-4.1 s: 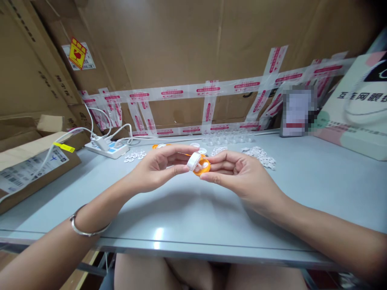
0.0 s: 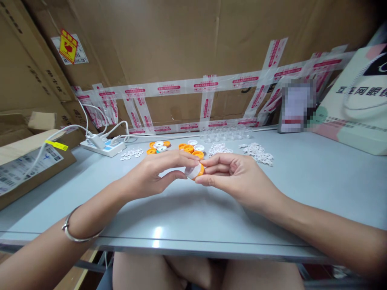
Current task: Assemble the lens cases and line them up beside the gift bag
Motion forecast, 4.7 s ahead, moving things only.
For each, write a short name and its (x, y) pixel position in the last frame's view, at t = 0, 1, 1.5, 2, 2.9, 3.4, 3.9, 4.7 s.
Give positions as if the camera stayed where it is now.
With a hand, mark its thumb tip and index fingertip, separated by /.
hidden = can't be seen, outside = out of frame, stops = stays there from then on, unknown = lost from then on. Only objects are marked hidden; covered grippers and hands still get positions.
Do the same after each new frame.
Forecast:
orange round case base: (201, 170) (200, 175) (199, 173) (199, 173) (199, 182) (197, 175) (194, 174) (194, 187)
white cylindrical case body: (193, 171) (193, 175) (191, 170) (192, 174) (193, 181) (191, 173) (182, 158) (166, 175)
left hand: (184, 175)/(199, 170) (187, 180)/(200, 170) (186, 176)/(203, 162) (191, 184)/(201, 169) (189, 186)/(200, 179) (190, 182)/(195, 171) (180, 164)/(182, 156) (187, 180)/(191, 175)
right hand: (196, 181)/(199, 171) (195, 183)/(197, 173) (195, 180)/(193, 162) (193, 183)/(195, 173) (192, 193)/(198, 183) (191, 184)/(196, 174) (193, 184)/(196, 169) (195, 201)/(200, 181)

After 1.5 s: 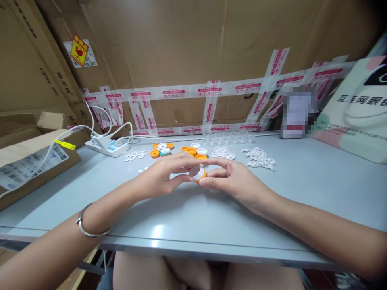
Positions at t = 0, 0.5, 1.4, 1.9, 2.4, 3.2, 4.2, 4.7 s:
orange round case base: (203, 176) (203, 176) (203, 184) (201, 177) (199, 176) (198, 188) (197, 187) (198, 183)
white cylindrical case body: (197, 172) (197, 176) (197, 183) (196, 175) (188, 160) (172, 176) (175, 179) (176, 180)
left hand: (191, 178)/(208, 165) (195, 185)/(205, 172) (193, 188)/(204, 181) (194, 184)/(199, 173) (186, 166)/(187, 158) (193, 181)/(195, 177) (194, 186)/(192, 178) (182, 187)/(185, 182)
right hand: (199, 182)/(197, 164) (197, 185)/(199, 176) (196, 195)/(202, 185) (195, 186)/(200, 176) (198, 186)/(200, 172) (200, 202)/(204, 183) (196, 183)/(202, 182) (197, 179)/(199, 178)

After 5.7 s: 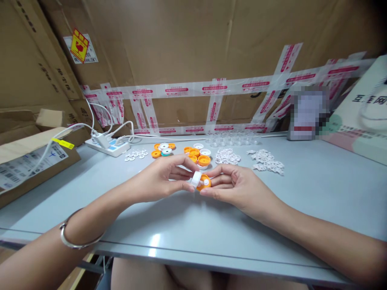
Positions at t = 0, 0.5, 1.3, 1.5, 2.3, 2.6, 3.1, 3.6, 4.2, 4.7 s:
orange round case base: (204, 183) (207, 182) (206, 185) (201, 187) (201, 194) (203, 197) stops
white cylindrical case body: (196, 179) (199, 181) (199, 185) (195, 184) (201, 187) (203, 191) stops
small white stem piece: hidden hidden hidden hidden hidden (250, 147) (221, 139) (196, 144) (198, 177) (196, 175)
left hand: (196, 190)/(199, 174) (197, 191)/(201, 180) (199, 193)/(205, 185) (201, 193)/(205, 186) (205, 196)/(209, 183) (210, 193)/(214, 172) (222, 157)/(221, 149) (197, 148)/(197, 148) (195, 183)/(201, 179) (196, 181)/(201, 180)
right hand: (200, 194)/(206, 181) (200, 194)/(207, 182) (199, 194)/(205, 184) (197, 189)/(205, 179) (250, 153)/(246, 154) (251, 148)/(249, 151) (224, 143)/(222, 139) (225, 151)/(227, 151) (223, 152)/(221, 152) (233, 144)/(231, 142)

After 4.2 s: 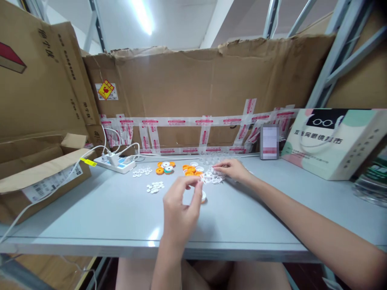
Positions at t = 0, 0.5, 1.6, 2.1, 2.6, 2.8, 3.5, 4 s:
small white stem piece: (200, 180) (198, 182) (198, 185) (201, 186) (202, 187) (203, 189) (200, 196) (197, 199)
white perforated lens basket: hidden (219, 162) (209, 179) (206, 186) (206, 188) (207, 190) (203, 197) (201, 200)
left hand: (199, 184)/(202, 182) (198, 186)/(201, 186) (197, 191)/(201, 191) (198, 190)/(203, 190) (199, 191)/(205, 192) (200, 192)/(205, 191) (200, 195)/(202, 193) (195, 199)/(197, 199)
right hand: (214, 168)/(213, 169) (220, 163)/(218, 161) (211, 182)/(209, 177) (210, 189)/(206, 182) (210, 192)/(207, 185) (210, 194)/(208, 186) (209, 201)/(204, 200) (214, 205)/(205, 198)

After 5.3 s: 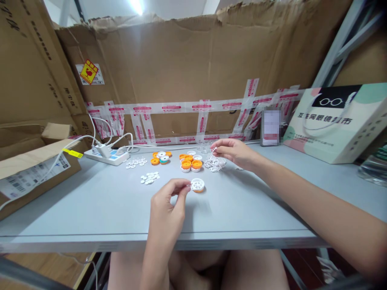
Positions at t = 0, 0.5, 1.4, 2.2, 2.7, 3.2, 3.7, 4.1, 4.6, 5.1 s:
orange round case base: (198, 190) (198, 190) (198, 190) (198, 190) (198, 190) (198, 190) (197, 183) stops
white cylindrical case body: (198, 186) (198, 186) (198, 186) (198, 186) (198, 186) (198, 186) (197, 179) stops
white perforated lens basket: (197, 184) (195, 183) (192, 185) (193, 185) (196, 185) (204, 164) (199, 170) (198, 172) stops
small white clip piece: (214, 151) (201, 167) (191, 182) hidden hidden hidden hidden hidden hidden hidden
left hand: (188, 187)/(193, 187) (186, 186)/(191, 187) (186, 186)/(190, 186) (189, 188)/(192, 188) (191, 188)/(193, 187) (191, 198)/(190, 181) (203, 186)/(197, 183) stops
right hand: (213, 151)/(212, 148) (202, 170)/(202, 166) (197, 189)/(193, 183) (206, 184)/(193, 191) (204, 184)/(194, 187) (201, 163)/(199, 161) (198, 173)/(197, 169) (198, 174)/(196, 171) (197, 174)/(197, 173) (196, 175)/(197, 175)

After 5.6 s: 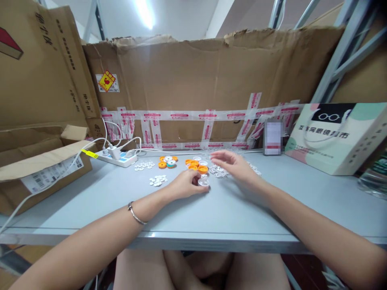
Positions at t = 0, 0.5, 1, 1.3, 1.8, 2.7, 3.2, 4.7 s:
orange round case base: (204, 186) (202, 172) (204, 173) (202, 169) (204, 170) (203, 169) (198, 171) (283, 162)
white cylindrical case body: (204, 183) (201, 169) (204, 169) (201, 165) (203, 165) (203, 165) (198, 167) (284, 158)
white perforated lens basket: (204, 178) (201, 163) (203, 163) (201, 159) (203, 160) (203, 160) (199, 162) (285, 154)
clear plastic cap: hidden hidden (209, 154) (213, 133) (205, 154) (204, 158) (199, 160) (286, 153)
left hand: (211, 189)/(201, 187) (208, 173)/(202, 175) (209, 174)/(208, 170) (207, 169)/(209, 164) (209, 169)/(205, 163) (208, 169)/(206, 163) (205, 170)/(197, 166) (207, 169)/(202, 167)
right hand: (213, 161)/(211, 156) (209, 154)/(208, 151) (207, 155)/(205, 154) (216, 131)/(217, 127) (209, 153)/(206, 147) (207, 160)/(205, 158) (198, 160)/(202, 160) (279, 155)/(287, 151)

